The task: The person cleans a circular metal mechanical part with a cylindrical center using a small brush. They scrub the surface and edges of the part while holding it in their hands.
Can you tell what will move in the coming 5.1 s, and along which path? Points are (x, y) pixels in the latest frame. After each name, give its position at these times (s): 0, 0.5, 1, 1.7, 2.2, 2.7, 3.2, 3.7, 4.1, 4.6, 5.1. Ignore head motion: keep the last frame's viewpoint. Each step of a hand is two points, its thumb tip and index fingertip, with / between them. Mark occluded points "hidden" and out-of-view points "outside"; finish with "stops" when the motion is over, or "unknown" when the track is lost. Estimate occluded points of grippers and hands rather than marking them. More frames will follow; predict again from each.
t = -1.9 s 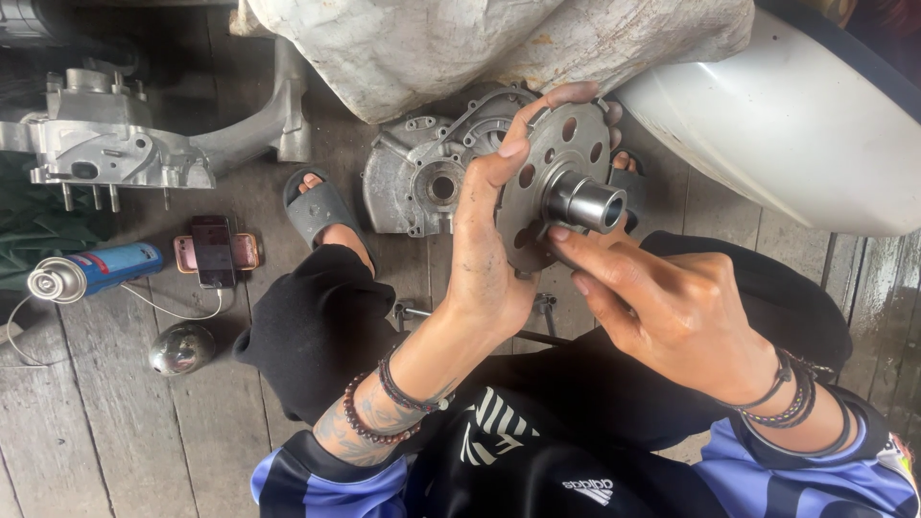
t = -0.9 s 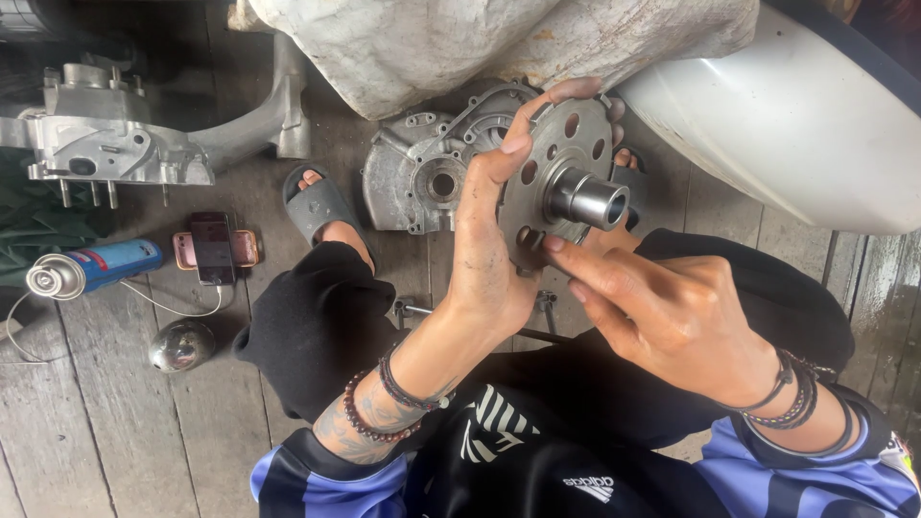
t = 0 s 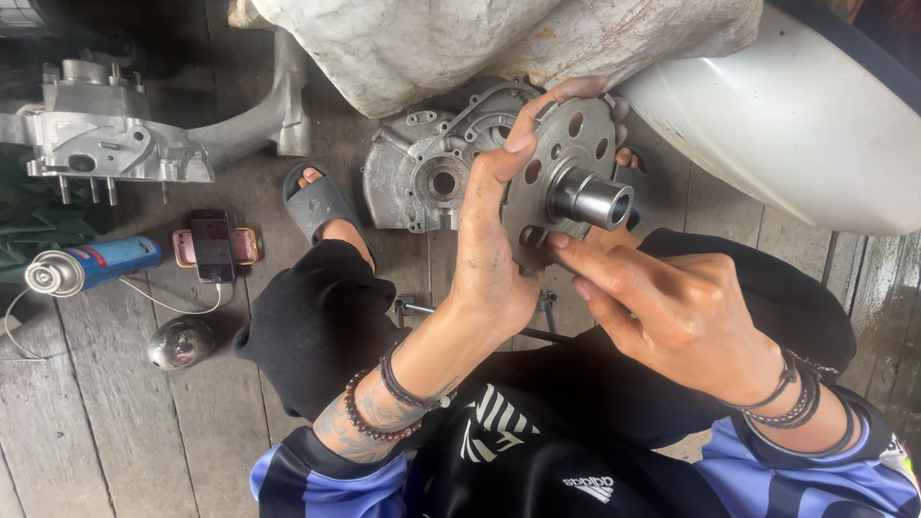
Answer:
small dark scrubbing stick: (570, 268) (568, 270) (570, 268) (570, 266) (573, 257) (569, 266) (569, 265) (569, 268) (571, 258) (574, 266) (568, 291)
left hand: (526, 135)/(600, 94) (524, 134)/(601, 93) (522, 136)/(600, 92) (523, 132)/(597, 93) (523, 135)/(594, 94) (522, 137)/(595, 95) (526, 139)/(592, 93) (526, 137)/(594, 94) (529, 139)/(596, 90) (539, 145)/(615, 96) (547, 155)/(628, 99)
right hand: (592, 268)/(568, 248) (596, 267)/(566, 251) (594, 266)/(567, 247) (595, 265)/(569, 244) (598, 260)/(576, 236) (593, 264)/(567, 247) (595, 264)/(569, 246) (595, 268)/(566, 249) (596, 262)/(575, 239) (594, 268)/(577, 245) (582, 291)/(572, 268)

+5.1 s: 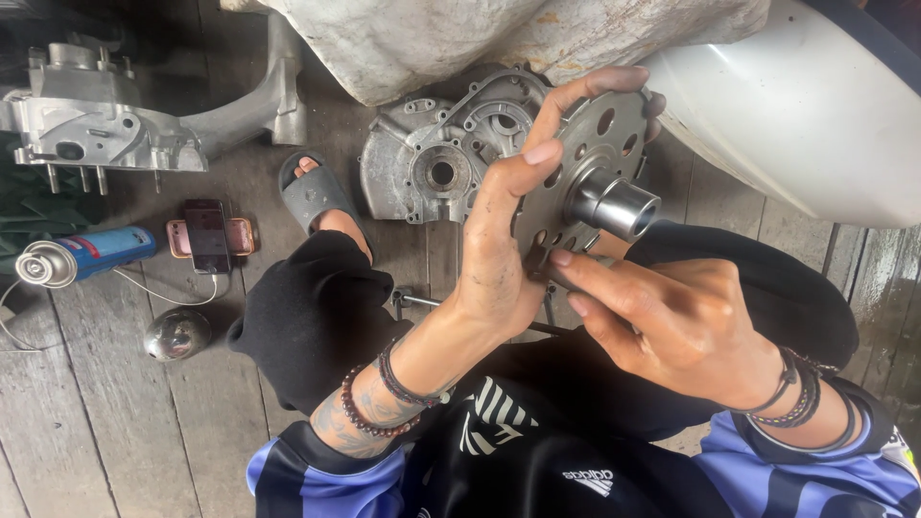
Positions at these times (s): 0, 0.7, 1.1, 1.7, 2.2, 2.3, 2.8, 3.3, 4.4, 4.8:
perforated metal disc with cylindrical hub: (584, 186) (580, 195) (575, 197) (543, 210) (543, 218) (539, 216) (532, 217) (532, 217) (530, 212) (524, 210)
small dark scrubbing stick: (570, 285) (545, 291) (535, 292) (567, 287) (533, 293) (531, 292) (546, 288) (541, 294) (555, 288) (552, 289)
left hand: (551, 144)/(636, 85) (487, 169)/(636, 89) (498, 175)/(631, 91) (463, 177)/(604, 105) (473, 180)/(594, 120) (471, 176)/(587, 115) (467, 181)/(583, 120) (466, 175)/(581, 119) (463, 171)/(578, 116) (460, 170)/(571, 114)
right hand: (585, 286)/(574, 262) (573, 302)/(555, 274) (559, 305)/(544, 275) (561, 292)/(559, 248) (543, 305)/(528, 266) (542, 304)/(525, 266) (550, 297)/(538, 259) (549, 302)/(533, 267) (556, 298)/(544, 256) (552, 298)/(542, 258)

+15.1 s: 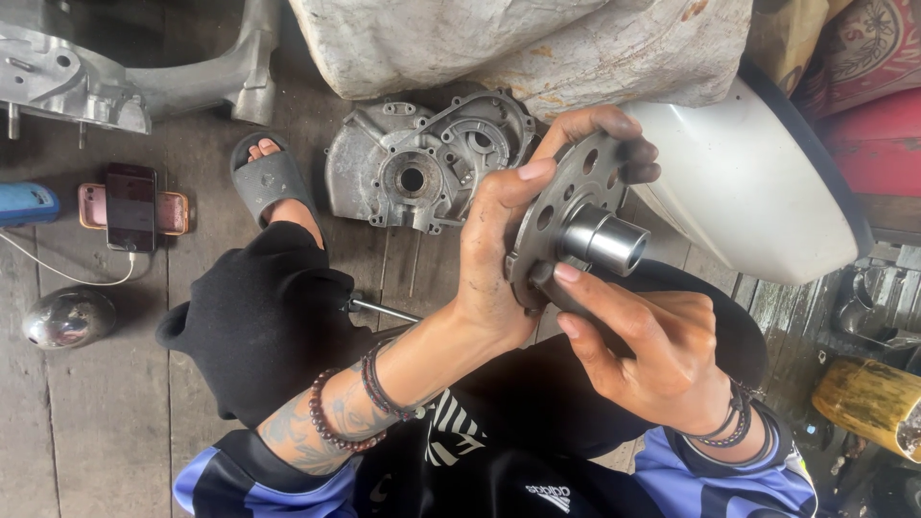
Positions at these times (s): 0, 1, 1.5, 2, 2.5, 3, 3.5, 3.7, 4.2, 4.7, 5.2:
perforated metal disc with cylindrical hub: (573, 222) (571, 220) (576, 223) (577, 220) (579, 221) (574, 221) (569, 219) (569, 220) (568, 220) (570, 219) (623, 223)
small dark scrubbing stick: (577, 307) (578, 311) (579, 308) (576, 314) (590, 313) (599, 296) (589, 316) (577, 324) (574, 327) (573, 324) (756, 236)
left hand: (538, 163)/(623, 139) (540, 165)/(622, 142) (551, 166)/(629, 145) (549, 162)/(626, 141) (551, 162)/(630, 138) (544, 161)/(619, 138) (536, 158)/(613, 133) (535, 154)/(615, 133) (535, 157)/(610, 132) (539, 155)/(613, 134) (559, 154)/(700, 127)
right hand: (566, 314)/(578, 276) (566, 317)/(583, 281) (570, 312)/(576, 277) (569, 318)/(576, 283) (576, 315)/(595, 278) (580, 300)/(604, 264) (571, 318)/(586, 279) (567, 330)/(576, 294) (568, 331)/(573, 298) (571, 328)/(569, 295) (747, 226)/(762, 204)

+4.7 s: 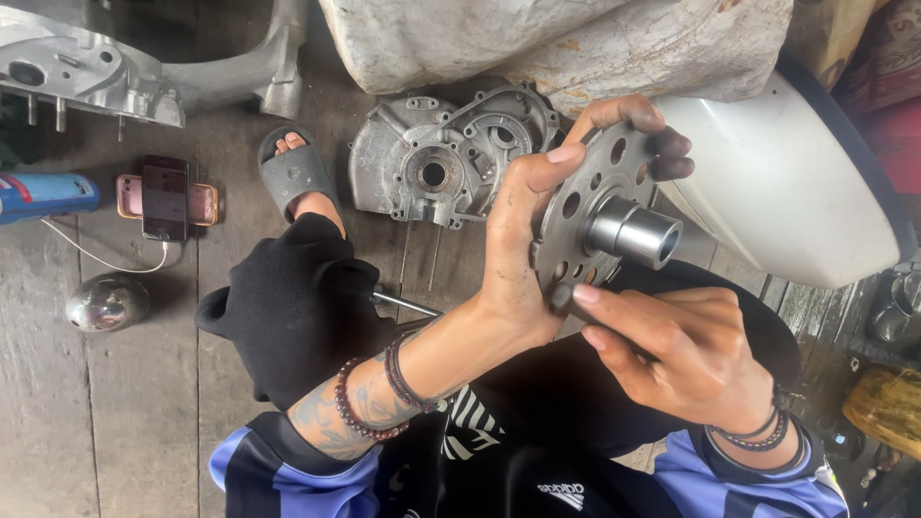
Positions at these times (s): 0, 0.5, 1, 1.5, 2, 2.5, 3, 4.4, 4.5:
perforated metal disc with cylindrical hub: (600, 217) (655, 222) (674, 248) (717, 288) (690, 277) (695, 279) (689, 280) (686, 284) (683, 275)
small dark scrubbing stick: (597, 322) (791, 237) (720, 263) (730, 246) (719, 241) (711, 249) (699, 257) (718, 246) (692, 251)
left hand: (570, 152)/(647, 132) (593, 151)/(738, 125) (638, 200)/(760, 123) (699, 260)/(815, 173) (671, 242)/(791, 176) (686, 249)/(791, 176) (683, 250)/(782, 172) (678, 244)/(789, 180) (669, 238)/(781, 168)
right hand: (594, 327)/(594, 294) (782, 227)/(798, 205) (702, 273)/(716, 226) (712, 238)/(741, 227) (688, 234)/(726, 229) (692, 250)/(713, 243) (679, 248)/(709, 250) (686, 242)/(717, 238) (676, 244)/(705, 242)

